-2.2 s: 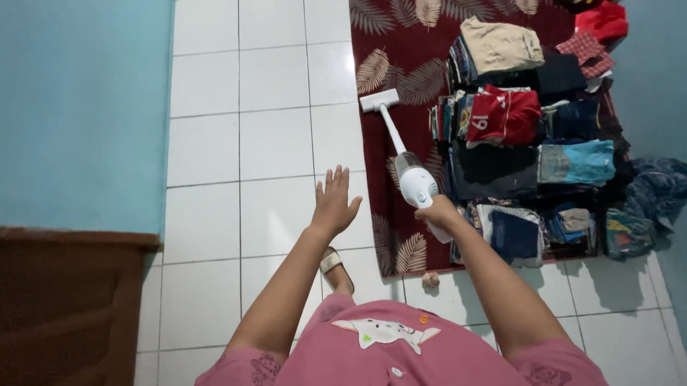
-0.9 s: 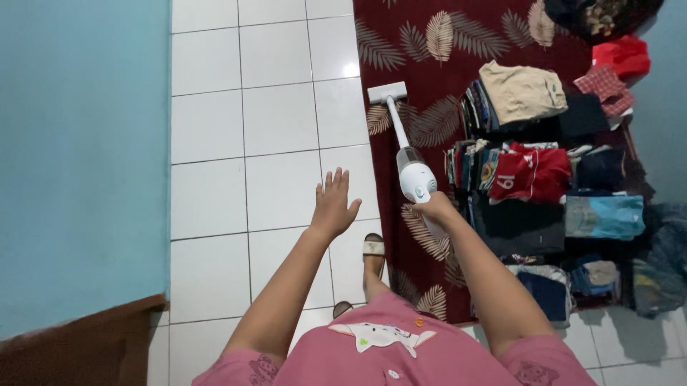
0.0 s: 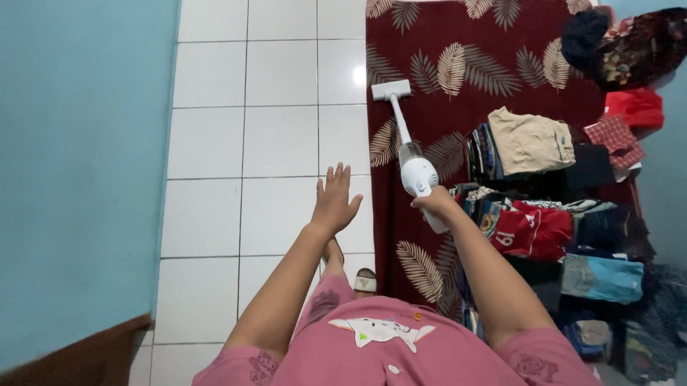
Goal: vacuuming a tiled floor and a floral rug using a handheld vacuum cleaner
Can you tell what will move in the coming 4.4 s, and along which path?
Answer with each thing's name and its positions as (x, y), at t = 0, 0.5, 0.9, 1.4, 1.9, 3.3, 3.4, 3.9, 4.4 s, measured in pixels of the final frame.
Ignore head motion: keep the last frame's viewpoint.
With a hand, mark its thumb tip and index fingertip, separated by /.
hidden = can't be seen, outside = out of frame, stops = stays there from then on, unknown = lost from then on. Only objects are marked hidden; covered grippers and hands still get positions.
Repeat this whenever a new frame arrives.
white handheld stick vacuum cleaner: (412, 161) (381, 114) (366, 80) (348, 54) (342, 24) (352, 3) (352, 8) outside (314, 4)
left hand: (360, 197)/(345, 166) (329, 126)/(316, 97) (308, 87)/(298, 60) (286, 62)/(275, 38) (290, 25)/(279, 3) (296, 13)/outside (298, 14)/outside (307, 21)/outside (293, 27)/(289, 4)
right hand: (413, 205)/(420, 205) (380, 154)/(386, 155) (367, 122)/(372, 122) (348, 93)/(357, 93) (344, 60)/(352, 62) (353, 39)/(361, 43) (352, 44)/(359, 48) (320, 19)/(324, 28) (303, 36)/(305, 40)

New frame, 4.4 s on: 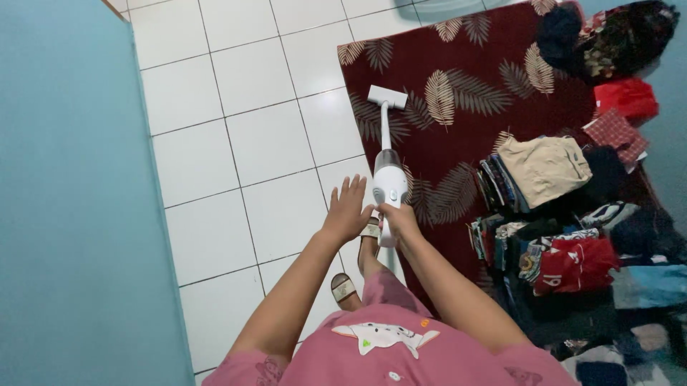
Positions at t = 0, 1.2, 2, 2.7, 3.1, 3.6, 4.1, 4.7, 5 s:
white handheld stick vacuum cleaner: (388, 167) (366, 31) outside outside outside outside outside outside outside
left hand: (371, 207)/(362, 177) (345, 50)/(340, 40) (278, 13)/outside outside outside outside outside outside outside
right hand: (378, 206)/(378, 209) (345, 56)/(340, 63) (301, 1)/(298, 7) outside outside outside outside outside outside

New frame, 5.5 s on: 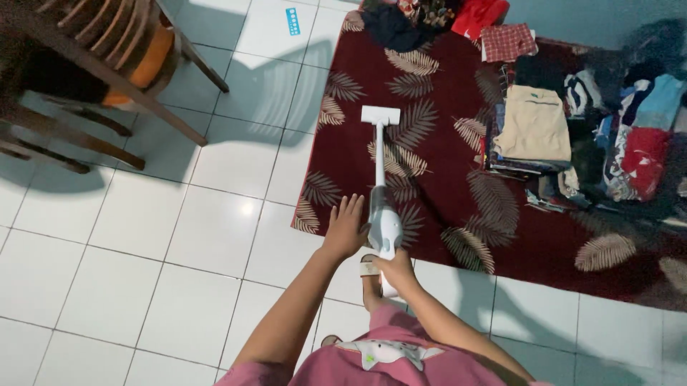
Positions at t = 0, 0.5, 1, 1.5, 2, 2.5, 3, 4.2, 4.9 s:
white handheld stick vacuum cleaner: (381, 204) (400, 186) (406, 194) (410, 174) (406, 140) (415, 101) (418, 79) (416, 191) (420, 148)
left hand: (369, 227)/(360, 196) (367, 241)/(358, 207) (369, 249)/(362, 217) (371, 238)/(366, 207) (379, 209)/(371, 179) (373, 196)/(365, 169) (383, 172)/(370, 142) (357, 190)/(357, 155) (354, 190)/(353, 157)
right hand: (373, 258)/(378, 250) (399, 232)/(402, 233) (409, 246)/(423, 219) (416, 217)/(431, 192) (409, 178)/(424, 159) (417, 137)/(432, 116) (418, 101)/(433, 87) (418, 229)/(441, 218) (424, 177)/(452, 162)

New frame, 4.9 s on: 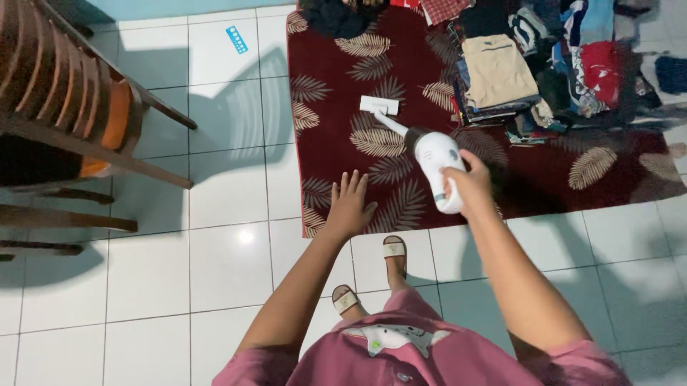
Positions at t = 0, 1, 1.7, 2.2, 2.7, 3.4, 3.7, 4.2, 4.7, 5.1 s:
white handheld stick vacuum cleaner: (426, 146) (412, 158) (401, 137) (408, 162) (404, 175) (390, 150) (420, 159) (441, 184) (398, 184) (422, 135)
left hand: (375, 205)/(364, 173) (379, 212)/(367, 181) (373, 214)/(360, 185) (374, 218)/(361, 188) (394, 220)/(383, 187) (382, 198)/(368, 176) (389, 216)/(380, 187) (401, 224)/(397, 190) (390, 230)/(384, 197) (388, 215)/(383, 184)
right hand: (441, 173)/(460, 151) (422, 203)/(431, 171) (403, 171)/(416, 149) (416, 207)/(429, 180) (410, 221)/(425, 197) (390, 185)/(409, 167) (434, 196)/(449, 177) (457, 227)/(472, 207) (387, 222)/(409, 205) (426, 165)/(445, 144)

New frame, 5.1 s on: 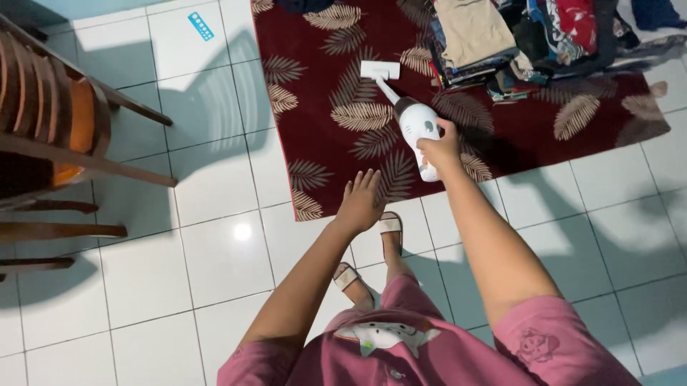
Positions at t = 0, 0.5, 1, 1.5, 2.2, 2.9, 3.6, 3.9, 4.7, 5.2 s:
white handheld stick vacuum cleaner: (411, 115) (395, 180) (419, 94) (424, 38) (424, 65) (443, 116) (431, 123) (437, 127) (469, 165) (494, 204)
left hand: (385, 201)/(376, 170) (379, 244)/(381, 212) (399, 181)/(391, 148) (403, 138)/(393, 114) (407, 145)/(396, 118) (405, 172)/(394, 141) (400, 177)/(391, 146) (399, 184)/(389, 153) (409, 213)/(399, 184) (443, 241)/(431, 211)
right hand: (418, 145)/(435, 121) (391, 233)/(412, 210) (416, 128)/(435, 111) (422, 62)/(440, 45) (426, 92)/(443, 79) (464, 146)/(478, 122) (441, 158)/(457, 137) (454, 163)/(468, 140) (494, 197)/(505, 171) (529, 232)/(532, 215)

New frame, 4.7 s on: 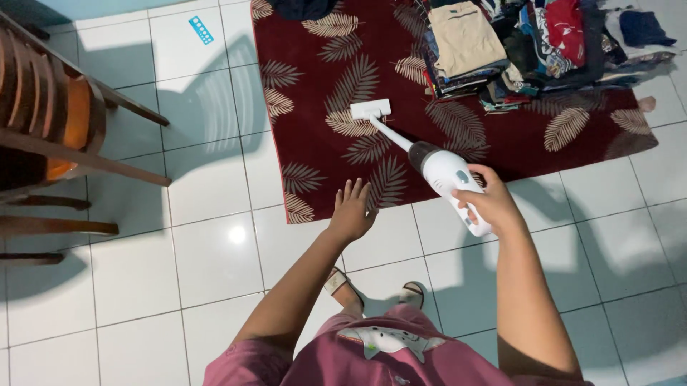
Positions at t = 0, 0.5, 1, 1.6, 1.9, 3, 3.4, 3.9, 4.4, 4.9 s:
white handheld stick vacuum cleaner: (432, 162) (457, 202) (489, 227) (458, 225) (422, 226) (351, 228) (359, 228) (345, 250) (316, 252) (285, 279)
left hand: (375, 211)/(366, 182) (409, 239)/(398, 209) (431, 253)/(418, 222) (425, 263)/(413, 229) (385, 269)/(373, 237) (304, 284)/(296, 249) (305, 285)/(295, 249) (299, 284)/(291, 247) (272, 275)/(276, 236) (247, 288)/(259, 254)
right hand: (454, 193)/(467, 168) (490, 229)/(494, 212) (530, 263)/(537, 231) (495, 242)/(491, 225) (442, 236)/(440, 237) (356, 245)/(373, 236) (377, 242)/(382, 235) (353, 295)/(377, 255) (311, 288)/(355, 260) (273, 333)/(311, 305)

